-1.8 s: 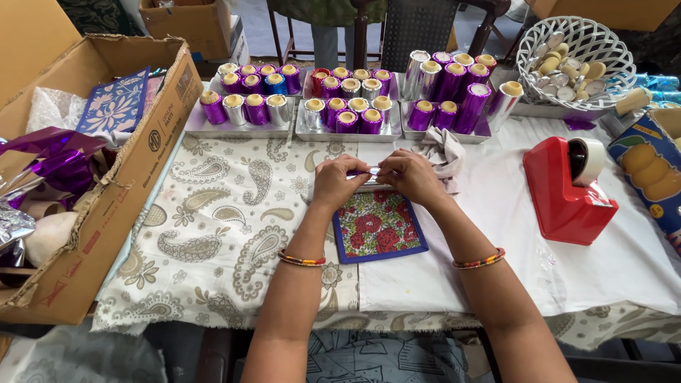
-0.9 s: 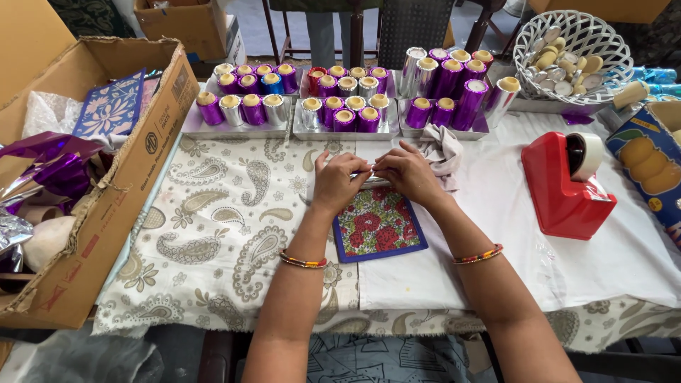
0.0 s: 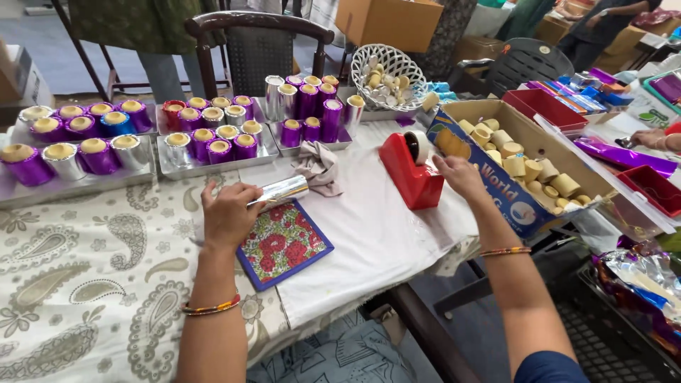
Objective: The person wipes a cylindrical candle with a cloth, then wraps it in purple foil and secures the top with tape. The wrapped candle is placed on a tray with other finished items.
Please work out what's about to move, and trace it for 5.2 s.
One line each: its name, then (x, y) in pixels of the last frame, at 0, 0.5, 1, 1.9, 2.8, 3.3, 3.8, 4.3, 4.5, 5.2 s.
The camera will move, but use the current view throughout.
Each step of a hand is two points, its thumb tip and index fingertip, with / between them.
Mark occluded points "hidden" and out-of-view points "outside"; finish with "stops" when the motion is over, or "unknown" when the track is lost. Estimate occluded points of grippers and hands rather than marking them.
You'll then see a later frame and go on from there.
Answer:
silver foil-wrapped cylindrical candle: (279, 193) (280, 191) (278, 190) (261, 198) (255, 192) (262, 189) (264, 186) (260, 188) stops
right hand: (434, 159)/(441, 168) (446, 161)/(440, 165) (440, 177)/(440, 179) (257, 175)/(256, 176) (264, 186)/(273, 195) (260, 189)/(287, 185) (259, 191)/(281, 188) (261, 199)/(282, 190) (268, 206)/(286, 193) (262, 203)/(248, 171)

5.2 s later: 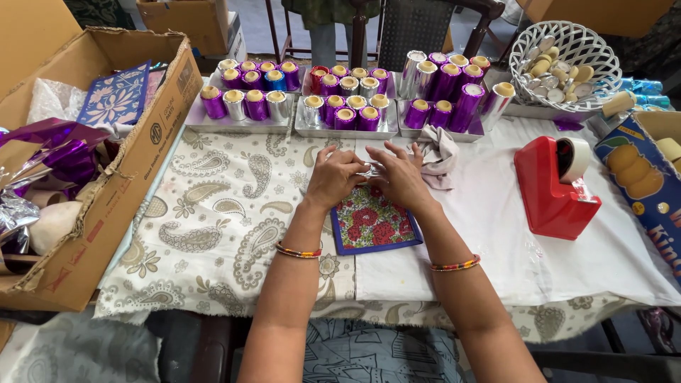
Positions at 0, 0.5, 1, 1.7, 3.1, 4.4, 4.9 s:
silver foil-wrapped cylindrical candle: (370, 171) (367, 166) (361, 152) (375, 162) (374, 165) (370, 174) (372, 172)
left hand: (365, 178)/(368, 170) (367, 174)/(362, 154) (365, 155)/(319, 113) (380, 165)/(359, 125) (348, 140)/(356, 124) (363, 158)/(367, 153) (376, 171)/(375, 148)
right hand: (371, 181)/(366, 148) (364, 183)/(371, 138) (367, 169)/(383, 134) (381, 153)/(396, 134) (385, 155)/(395, 136) (371, 179)/(369, 157) (379, 171)/(375, 155)

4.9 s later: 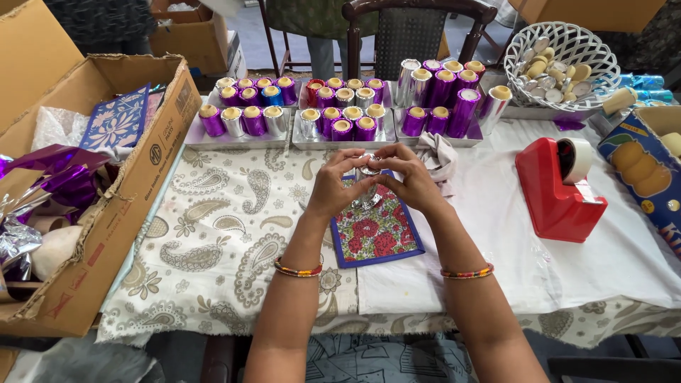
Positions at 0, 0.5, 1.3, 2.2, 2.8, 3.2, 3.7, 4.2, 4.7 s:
left hand: (371, 180)/(368, 157) (377, 185)/(372, 166) (383, 180)/(377, 164) (386, 179)/(377, 163) (385, 177)/(377, 161) (384, 175)/(374, 160) (384, 176)/(376, 162) (382, 173)/(374, 158) (379, 172)/(372, 159)
right hand: (373, 180)/(368, 164) (407, 158)/(418, 134) (595, 191)/(589, 192) (604, 202)/(603, 206) (610, 205)/(605, 206) (589, 224)/(591, 227) (403, 153)/(399, 156) (389, 158)/(390, 160) (388, 159)/(385, 144)

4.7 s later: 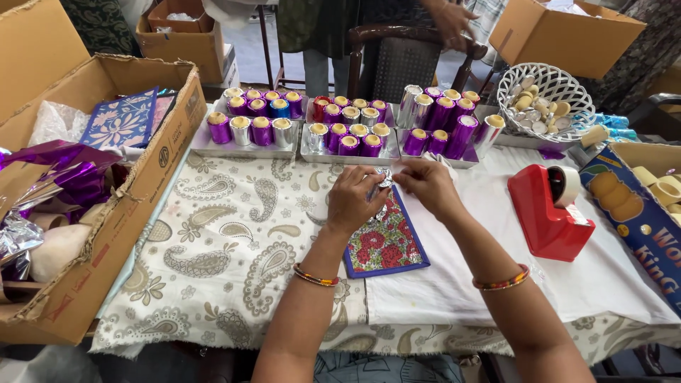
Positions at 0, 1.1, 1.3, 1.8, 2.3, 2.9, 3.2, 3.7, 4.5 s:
silver foil-wrapped cylindrical candle: (380, 191) (377, 190) (376, 193) (378, 188) (382, 187) (385, 186) (385, 186) (386, 186) (383, 167)
left hand: (387, 190)/(381, 177) (388, 192)/(372, 163) (386, 194)/(370, 163) (389, 192)/(372, 158) (389, 192)/(377, 158) (393, 193)/(380, 160) (396, 197)/(381, 154) (395, 198)/(375, 151) (383, 179)/(341, 140)
right hand: (395, 178)/(393, 163) (378, 176)/(392, 151) (379, 182)/(398, 155) (387, 173)/(390, 161) (388, 177)/(389, 166) (402, 165)/(392, 169) (386, 175)/(388, 174) (382, 179)/(388, 170) (401, 165)/(396, 166)

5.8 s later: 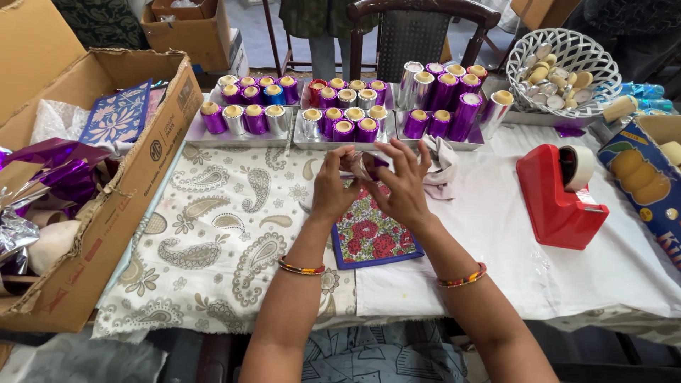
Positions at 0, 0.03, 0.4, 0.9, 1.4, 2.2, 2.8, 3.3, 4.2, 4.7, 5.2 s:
left hand: (361, 174)/(350, 149) (362, 175)/(350, 149) (369, 183)/(357, 154) (379, 188)/(363, 152) (379, 184)/(356, 161) (379, 184)/(367, 163) (381, 186)/(360, 158) (377, 182)/(357, 159) (378, 182)/(364, 161) (377, 181)/(360, 150) (376, 182)/(358, 139)
right hand: (363, 181)/(374, 170) (366, 178)/(376, 169) (361, 180)/(374, 171) (372, 170)/(380, 163) (369, 173)/(378, 168) stops

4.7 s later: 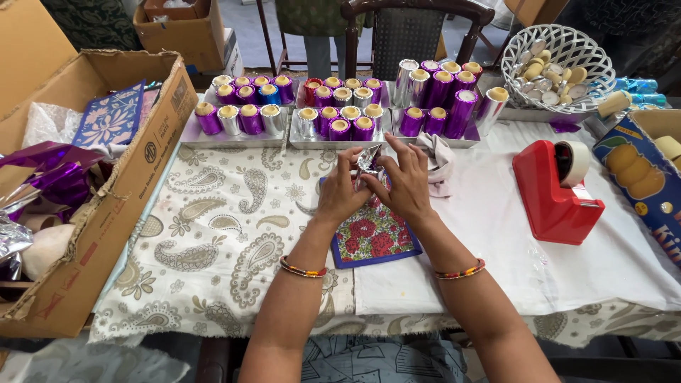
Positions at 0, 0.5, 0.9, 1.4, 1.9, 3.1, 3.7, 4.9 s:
right hand: (363, 176)/(381, 161) (366, 175)/(377, 162) (366, 178)/(374, 167) stops

